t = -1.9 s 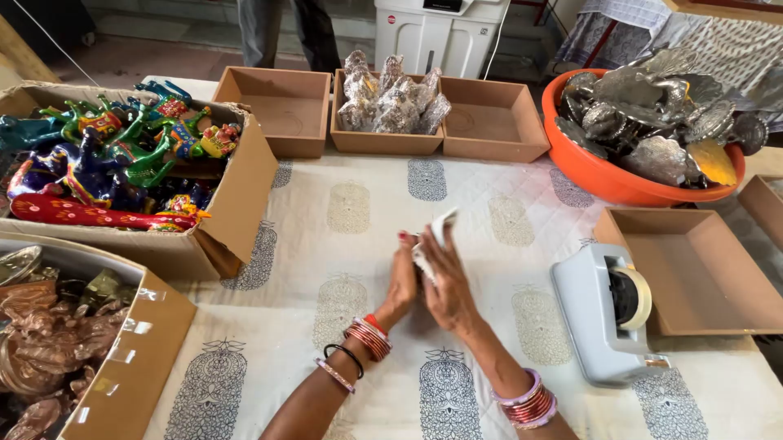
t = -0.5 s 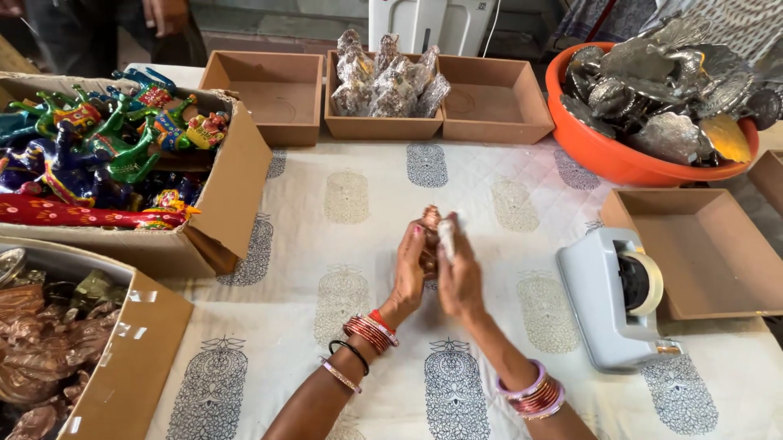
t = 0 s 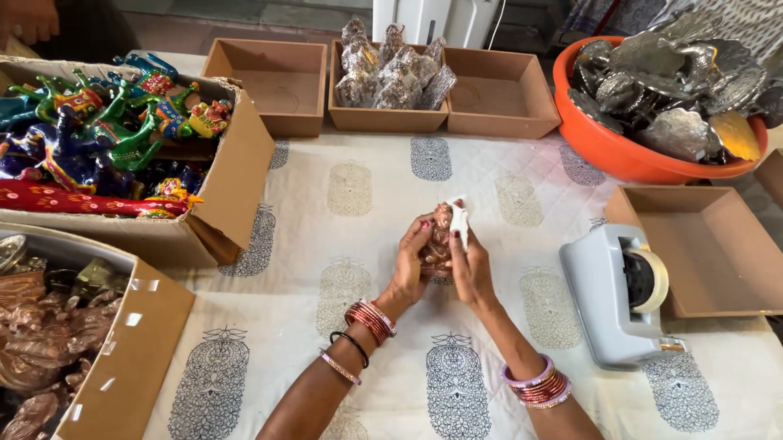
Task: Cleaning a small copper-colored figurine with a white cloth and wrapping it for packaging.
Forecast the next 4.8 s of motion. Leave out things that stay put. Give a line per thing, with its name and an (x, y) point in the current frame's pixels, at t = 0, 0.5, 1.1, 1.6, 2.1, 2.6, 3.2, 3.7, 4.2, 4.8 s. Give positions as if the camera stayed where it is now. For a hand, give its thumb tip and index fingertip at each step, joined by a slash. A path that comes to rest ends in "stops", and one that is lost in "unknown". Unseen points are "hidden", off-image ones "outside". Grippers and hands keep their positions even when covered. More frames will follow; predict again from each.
small copper figurine: (438, 242) (444, 253) (439, 253) (425, 234) (420, 225) (421, 226) (436, 244) (451, 262) (447, 250) (427, 236)
white cloth: (459, 224) (469, 221) (459, 227) (440, 233) (434, 229) (436, 225) (459, 221) (460, 225) (469, 225) (447, 233)
left hand: (428, 226)/(444, 217) (423, 223)/(451, 229) (440, 233)/(447, 221) (425, 231)/(424, 210) (419, 222)/(424, 203) (416, 216)/(426, 202) (431, 232)/(441, 263) (440, 232)/(434, 212) (430, 228)/(441, 237) (407, 220)/(417, 226)
right hand: (454, 234)/(458, 206) (464, 235)/(471, 204) (455, 245)/(445, 237) (439, 253)/(443, 226) (428, 260)/(440, 223) (431, 256)/(439, 219) (453, 242)/(463, 209) (458, 242)/(465, 216) (463, 236)/(461, 218) (442, 244)/(433, 244)

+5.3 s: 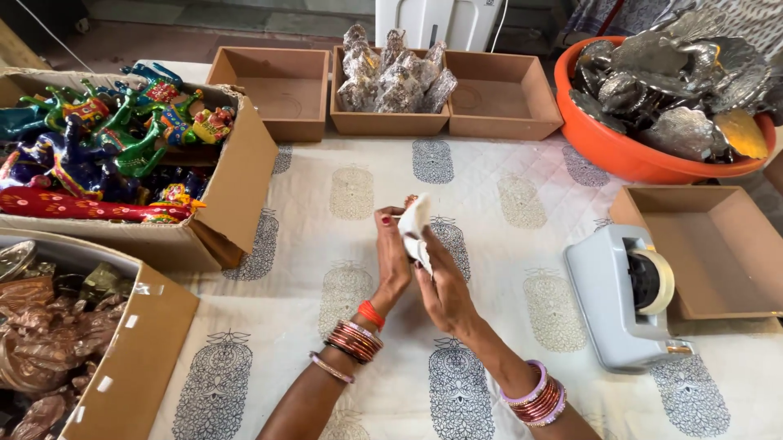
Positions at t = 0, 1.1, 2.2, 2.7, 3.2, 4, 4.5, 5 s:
small copper figurine: (409, 210) (415, 214) (410, 212) (412, 221) (409, 238) (412, 223) (409, 210) (420, 214)
white cloth: (415, 230) (416, 239) (412, 242) (419, 233) (423, 230) (433, 235) (411, 245) (427, 237)
left hand: (385, 220)/(401, 214) (384, 221)/(406, 216) (384, 216)/(409, 215) (390, 218)/(414, 213) (408, 218)/(413, 205) (406, 217)/(410, 204) (403, 222)/(406, 208) (409, 213)/(423, 213)
right hand: (421, 265)/(415, 238) (422, 267)/(420, 254) (414, 266)/(405, 257) (425, 263)/(421, 243) (428, 255)/(427, 239) (430, 257)/(429, 245) (412, 267)/(415, 255) (425, 260)/(431, 244)

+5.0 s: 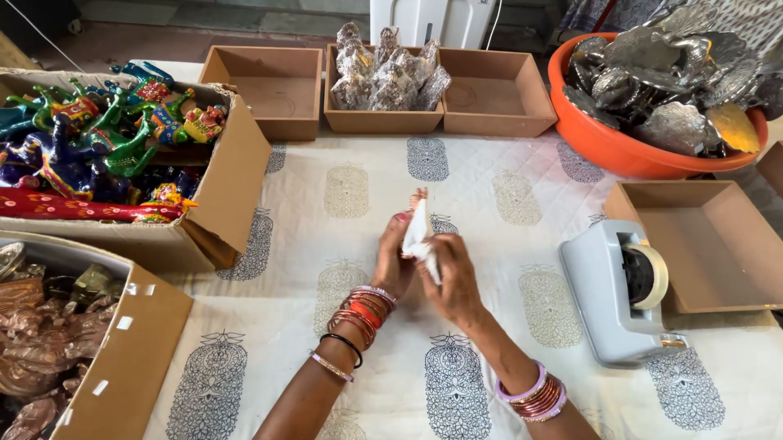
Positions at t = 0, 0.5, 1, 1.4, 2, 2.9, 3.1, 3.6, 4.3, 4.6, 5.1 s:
small copper figurine: (414, 215) (406, 212) (407, 212) (423, 241) (460, 261) (480, 268) (472, 272) (465, 266) (468, 267) (470, 269) (470, 261)
white cloth: (420, 237) (409, 250) (418, 235) (435, 226) (511, 242) (497, 283) (493, 271) (485, 256) (541, 241) (533, 250) (502, 254)
left hand: (402, 214)/(417, 214) (405, 222)/(412, 209) (399, 218)/(418, 213) (408, 226)/(430, 224) (443, 238)/(481, 254) (451, 251)/(492, 266) (446, 247)/(488, 259) (438, 240)/(475, 257) (412, 228)/(499, 251) (412, 228)/(501, 253) (453, 241)/(486, 251)
right hand: (418, 260)/(425, 244) (408, 262)/(410, 249) (419, 256)/(421, 242) (436, 246)/(432, 233) (505, 242)/(514, 220) (498, 301)/(490, 267) (502, 281)/(494, 250) (484, 265)/(482, 239) (529, 239)/(535, 227) (524, 245)/(536, 234) (496, 272)/(497, 240)

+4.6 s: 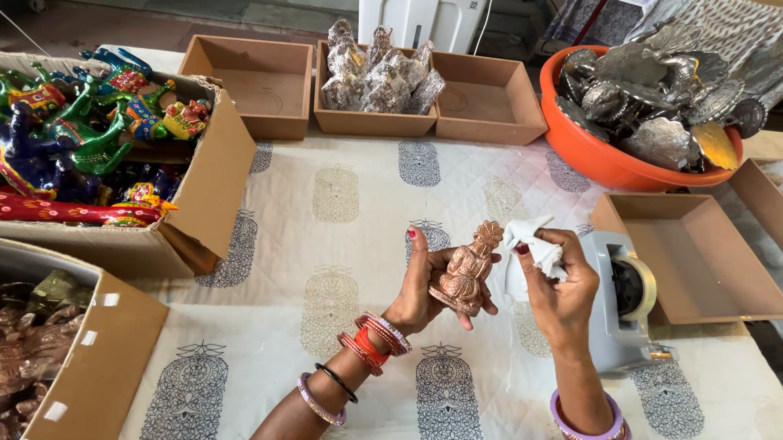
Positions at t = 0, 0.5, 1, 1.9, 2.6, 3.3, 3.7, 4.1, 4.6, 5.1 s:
small copper figurine: (466, 271) (464, 263) (447, 251) (442, 242) (439, 244) (432, 241) (434, 237) (429, 242) (444, 253) (447, 253)
white cloth: (529, 254) (498, 257) (483, 265) (467, 239) (455, 228) (451, 242) (445, 268) (446, 253) (454, 210) (464, 207)
left hand: (409, 229)/(496, 256) (448, 243)/(479, 253) (431, 230)/(468, 228) (426, 222)/(457, 235) (420, 221)/(444, 241) (413, 221)/(447, 234) (413, 222)/(447, 225) (412, 221)/(442, 233) (425, 225)/(454, 248) (428, 231)/(459, 247)
right hand: (520, 249)/(532, 238) (490, 275)/(494, 244) (478, 279)/(474, 251) (464, 263)/(452, 235) (462, 248)/(449, 227) (471, 255)/(452, 241) (459, 268)/(443, 261) (459, 266)/(441, 255) (467, 232)/(453, 217) (476, 224)/(471, 200)

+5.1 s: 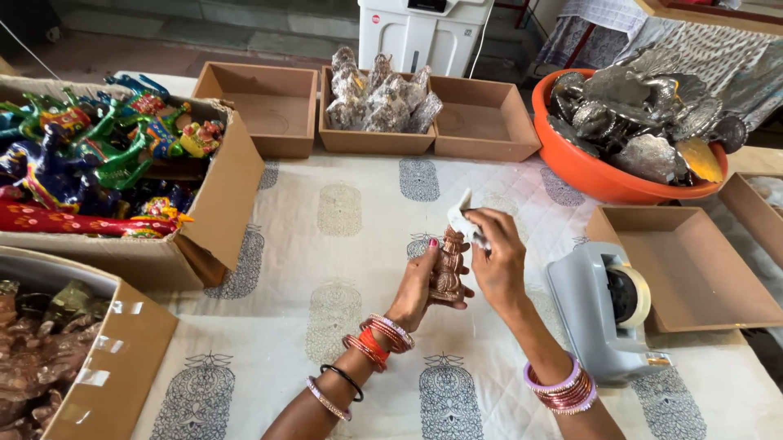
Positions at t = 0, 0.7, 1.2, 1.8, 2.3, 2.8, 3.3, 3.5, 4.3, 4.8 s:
small copper figurine: (449, 264) (445, 264) (432, 257) (427, 255) (427, 256) (422, 246) (424, 247) (421, 248) (428, 251) (427, 254)
white cloth: (464, 219) (459, 224) (455, 268) (450, 269) (454, 264) (443, 277) (446, 271) (436, 283) (441, 286) (455, 275)
left hand: (430, 243)/(460, 258) (421, 236)/(453, 260) (428, 242)/(449, 236) (423, 238)/(446, 235) (420, 242)/(437, 229) (421, 247)/(434, 242) (422, 248)/(435, 239) (416, 247)/(432, 247) (426, 252)/(424, 252) (421, 249)/(425, 253)
right hand: (476, 236)/(470, 213) (468, 245)/(452, 225) (463, 280)/(454, 260) (464, 282)/(449, 270) (461, 278)/(450, 257) (451, 284)/(444, 266) (450, 285)/(440, 271) (448, 288)/(440, 274) (448, 290)/(441, 276) (454, 289)/(450, 276)

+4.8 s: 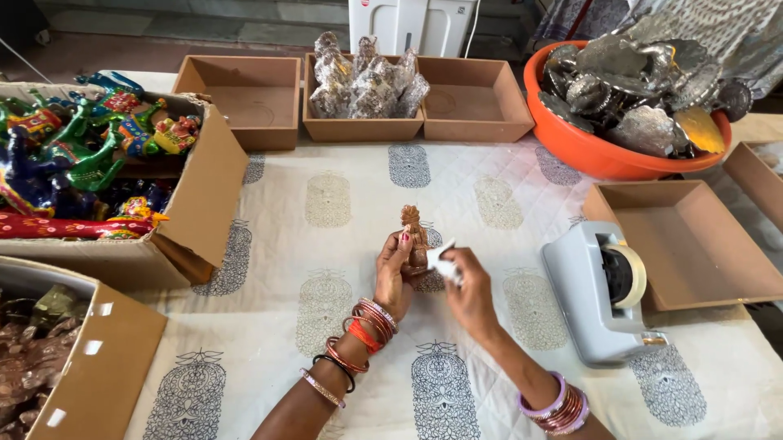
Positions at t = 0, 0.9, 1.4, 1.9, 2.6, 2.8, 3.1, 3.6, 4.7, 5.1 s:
small copper figurine: (415, 242) (422, 244) (420, 240) (419, 241) (416, 242) (430, 251) (418, 251) (414, 244) (407, 255) (402, 253)
white cloth: (444, 262) (457, 261) (440, 265) (437, 262) (439, 266) (463, 259) (451, 258) (427, 280) (430, 281) (434, 263)
left hand: (408, 237)/(412, 241) (412, 237)/(421, 230) (411, 236)/(421, 231) (411, 238)/(420, 233) (409, 239)/(419, 236) (413, 242)/(426, 238) (400, 233)/(425, 239) (410, 234)/(417, 234) (397, 238)/(426, 236) (390, 238)/(421, 232)
right hand: (444, 276)/(439, 263) (448, 260)/(451, 247) (447, 270)/(444, 256) (439, 274)/(435, 261) (445, 279)/(440, 258) (456, 260)/(456, 241) (452, 263)/(451, 251) (437, 284)/(432, 267) (433, 285)/(434, 272) (438, 281)/(434, 263)

